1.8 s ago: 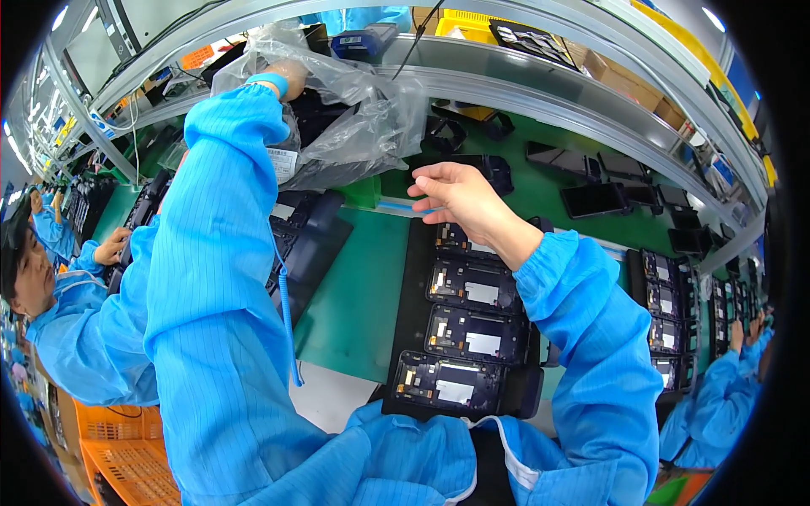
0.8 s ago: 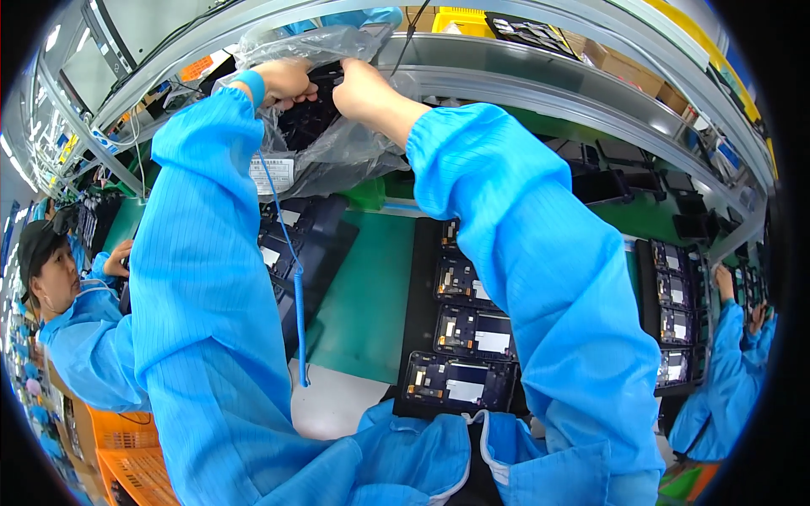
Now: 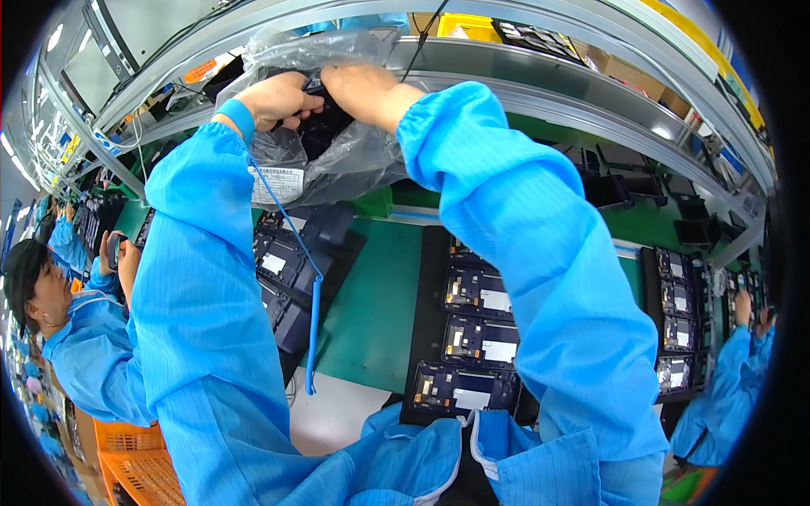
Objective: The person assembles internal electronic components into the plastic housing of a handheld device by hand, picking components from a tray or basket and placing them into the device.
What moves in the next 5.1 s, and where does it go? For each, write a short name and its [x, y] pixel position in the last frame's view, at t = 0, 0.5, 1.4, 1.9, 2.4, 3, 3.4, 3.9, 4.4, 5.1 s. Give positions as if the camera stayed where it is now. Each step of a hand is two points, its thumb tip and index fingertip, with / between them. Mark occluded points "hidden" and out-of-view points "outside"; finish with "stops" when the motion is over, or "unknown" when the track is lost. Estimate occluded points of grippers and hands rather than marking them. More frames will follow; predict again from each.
bunch of thin dark plastic strips: [308, 96] hidden hidden [521, 304] [498, 265] [531, 279] [511, 299] [511, 298] [508, 299] [524, 295]
dark purple device housing: [466, 249] [466, 249] [466, 249] [466, 249] [466, 249] [466, 249] [472, 290] [483, 292] [495, 292] [522, 298]
left hand: [321, 100]/[319, 103] [337, 83]/[335, 78] [464, 219]/[476, 202] [540, 314]/[538, 318] [530, 279]/[523, 283] [548, 293]/[544, 289] [509, 320]/[505, 298] [513, 318]/[510, 293] [511, 321]/[510, 297] [542, 314]/[542, 318]
right hand: [340, 88]/[337, 82] [317, 119]/[325, 118] [489, 234]/[513, 201] [536, 280]/[518, 271] [580, 248]/[576, 255] [561, 292]/[562, 285] [579, 282]/[573, 285] [566, 278]/[557, 282] [545, 292]/[545, 289] [548, 288]/[542, 280]

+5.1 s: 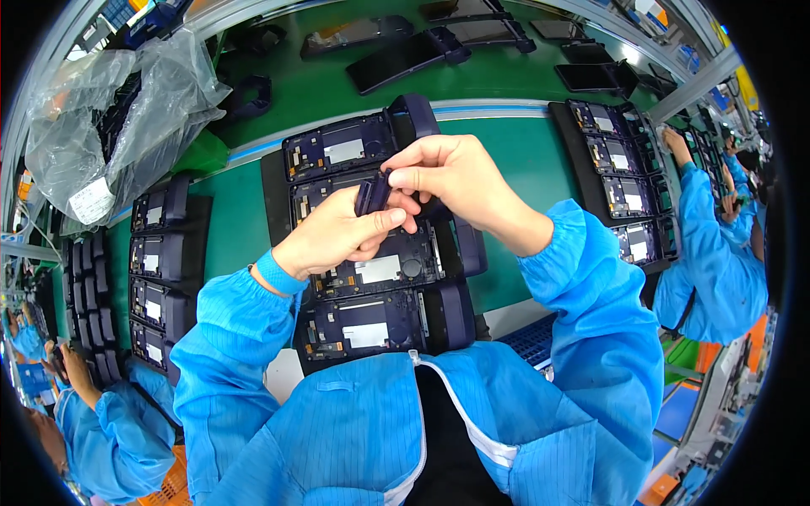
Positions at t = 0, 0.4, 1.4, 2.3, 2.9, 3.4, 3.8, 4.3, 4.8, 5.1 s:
bunch of thin dark plastic strips: [372, 196] [359, 201] [394, 186] [387, 272] [385, 274] [385, 274] [384, 267] [390, 253] [361, 246] [359, 260]
thin dark plastic strip: [383, 185] [399, 212] [463, 159] hidden hidden hidden hidden hidden hidden hidden
thin dark plastic strip: hidden hidden hidden hidden hidden hidden hidden [405, 246] [420, 245] [424, 252]
left hand: [403, 214]/[411, 216] [396, 200]/[406, 204] [431, 199]/[417, 193] [406, 295]/[383, 274] [404, 296]/[385, 275] [403, 294]/[387, 273] [404, 284]/[400, 253] [426, 275]/[409, 276] [399, 250]/[405, 252] [393, 262]/[405, 274]
right hand: [400, 177]/[392, 170] [420, 174]/[415, 172] [471, 158]/[464, 160] [476, 225]/[465, 218] [443, 237]/[439, 231] [437, 234]/[440, 225] [444, 226]/[441, 226] [421, 243]/[414, 233] [447, 235]/[440, 226] [460, 248]/[447, 228]

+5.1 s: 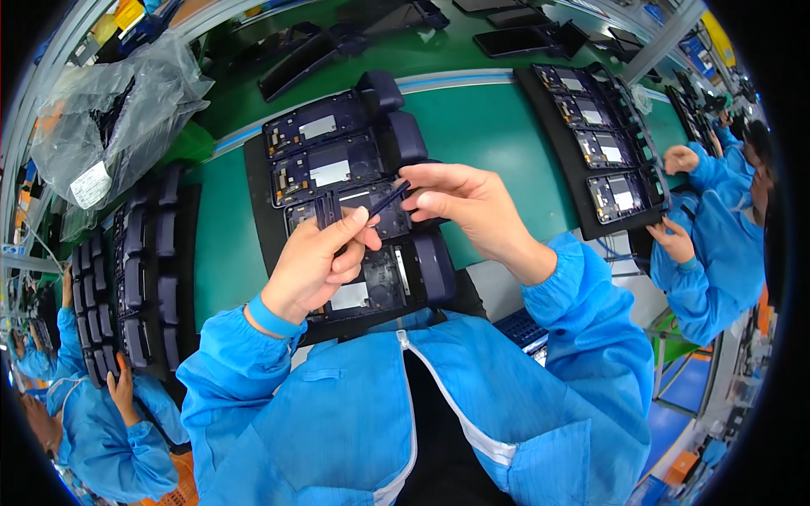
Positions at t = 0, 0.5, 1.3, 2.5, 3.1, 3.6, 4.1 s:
bunch of thin dark plastic strips: [328, 211] [354, 305] [342, 304] [344, 310] [343, 313] [352, 305] [225, 201]
thin dark plastic strip: [389, 199] [472, 238] hidden hidden hidden hidden hidden
left hand: [359, 210]/[374, 223] [368, 322]/[348, 299] [358, 321]/[336, 308] [360, 320]/[337, 311] [358, 322]/[335, 311] [360, 318]/[340, 309] [242, 201]/[243, 205]
right hand: [422, 190]/[408, 175] [478, 223]/[471, 215] [440, 248]/[433, 245] [404, 263]/[406, 256] [400, 260]/[398, 254] [461, 297]/[454, 280] [462, 269]/[455, 248]

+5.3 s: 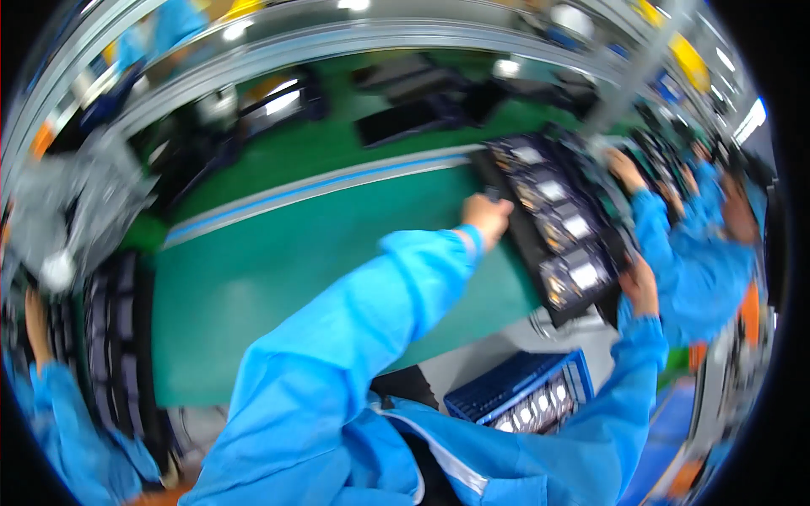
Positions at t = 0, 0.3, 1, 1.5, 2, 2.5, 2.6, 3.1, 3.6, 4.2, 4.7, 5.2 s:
bunch of thin dark plastic strips: [492, 196] [477, 186] [150, 465] [142, 443] [179, 468] [184, 462] [185, 461] [193, 451] [264, 290] [253, 263] [273, 273] [266, 236]
black foam tray of device housings: [557, 228] [552, 216] [554, 209] stops
stacked black foam trays of device housings: [120, 348] [120, 348] [120, 348] [120, 364] [153, 377] [229, 362] [249, 346] [321, 298] [305, 325] stops
dark purple device housing: [554, 190] [537, 185] hidden hidden hidden hidden hidden hidden hidden hidden hidden hidden
dark purple device housing: hidden hidden hidden [43, 401] [71, 369] [154, 350] [183, 321] [283, 220] [261, 233] stops
dark purple device housing: hidden hidden hidden [51, 409] [86, 388] [177, 374] [204, 347] [301, 259] [286, 284] stops
dark purple device housing: hidden hidden [106, 361] [109, 365] [138, 378] [213, 370] [239, 352] [323, 304] [305, 341] stops
thin dark plastic strip: hidden hidden hidden hidden hidden hidden hidden hidden [293, 291] [309, 254] [335, 286] [333, 255]
left hand: [506, 202]/[496, 210] [486, 195]/[479, 201] [142, 448]/[147, 442] [149, 432]/[147, 432] [190, 460]/[187, 460] [280, 467]/[279, 469] [308, 456]/[308, 455] [214, 450]/[228, 442] [288, 287]/[318, 280] [293, 272]/[300, 266] [297, 283]/[298, 269] [282, 244]/[287, 224]
right hand: [627, 247]/[620, 241] [640, 245]/[633, 228] unknown

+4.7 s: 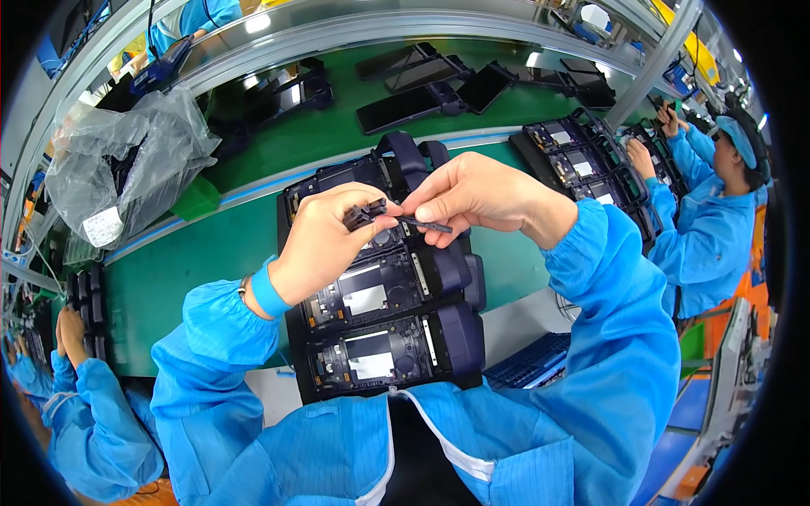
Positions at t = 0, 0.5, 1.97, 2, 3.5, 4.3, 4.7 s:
bunch of thin dark plastic strips: [364, 214] [357, 182] [340, 177] [339, 177] [363, 183] [347, 218] [351, 236]
dark purple device housing: [352, 177] [352, 177] [362, 162] [361, 163] [353, 182] stops
thin dark plastic strip: [425, 225] [419, 200] hidden hidden hidden hidden hidden
thin dark plastic strip: hidden hidden hidden hidden [380, 176] [460, 184] [442, 176]
left hand: [389, 223]/[389, 210] [372, 188]/[377, 171] [362, 198]/[340, 188] [362, 198]/[340, 188] [389, 189]/[403, 190] [367, 243]/[361, 222] [371, 262]/[352, 246]
right hand: [421, 208]/[408, 205] [429, 195]/[425, 190] [389, 142]/[387, 144] [389, 143]/[387, 144] [391, 159]/[387, 162] [455, 189]/[459, 188] [447, 171]/[447, 177]

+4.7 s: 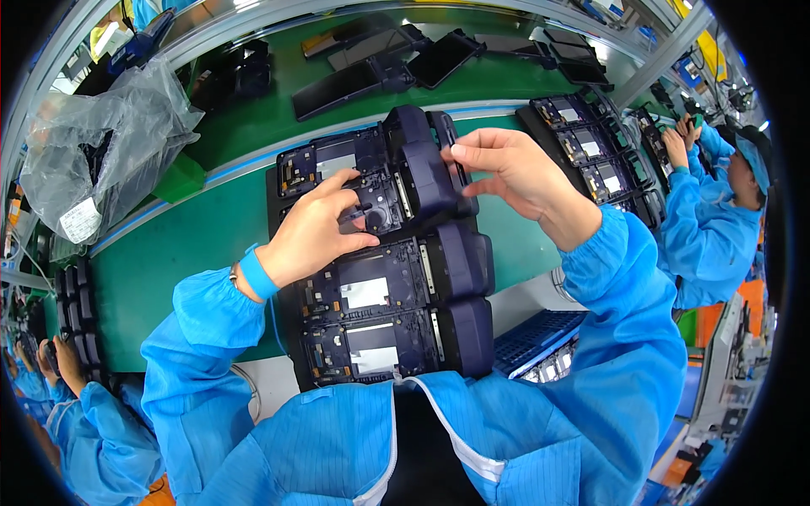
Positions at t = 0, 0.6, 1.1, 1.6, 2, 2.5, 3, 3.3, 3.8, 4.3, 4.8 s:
bunch of thin dark plastic strips: [351, 215] [344, 215] [349, 214] [365, 206] [341, 196] [363, 281] [369, 293] [360, 288] [362, 292] [364, 291] [377, 261]
dark purple device housing: [386, 278] [386, 278] [386, 278] [386, 278] [386, 278] [386, 278] [390, 264] [388, 260] [386, 265] [389, 266] [387, 282]
thin dark plastic strip: hidden hidden hidden [376, 201] [408, 188] [486, 245] [494, 211] hidden hidden hidden hidden
left hand: [373, 244]/[351, 225] [370, 237]/[347, 220] [372, 239]/[348, 228] [406, 226]/[398, 231] [389, 205]/[391, 199] [381, 310]/[364, 282] [383, 311]/[367, 292] [381, 308]/[364, 286] [384, 308]/[362, 290] [387, 308]/[363, 292] [422, 293]/[417, 279]
right hand: [459, 145]/[458, 151] [408, 182]/[406, 178] [424, 184]/[422, 179] [392, 188]/[386, 185] [431, 166]/[425, 167] [488, 223]/[489, 231] [503, 190]/[493, 199] [456, 230]/[449, 224] [427, 250]/[431, 245] [444, 249]/[447, 243] [397, 257]/[392, 244]

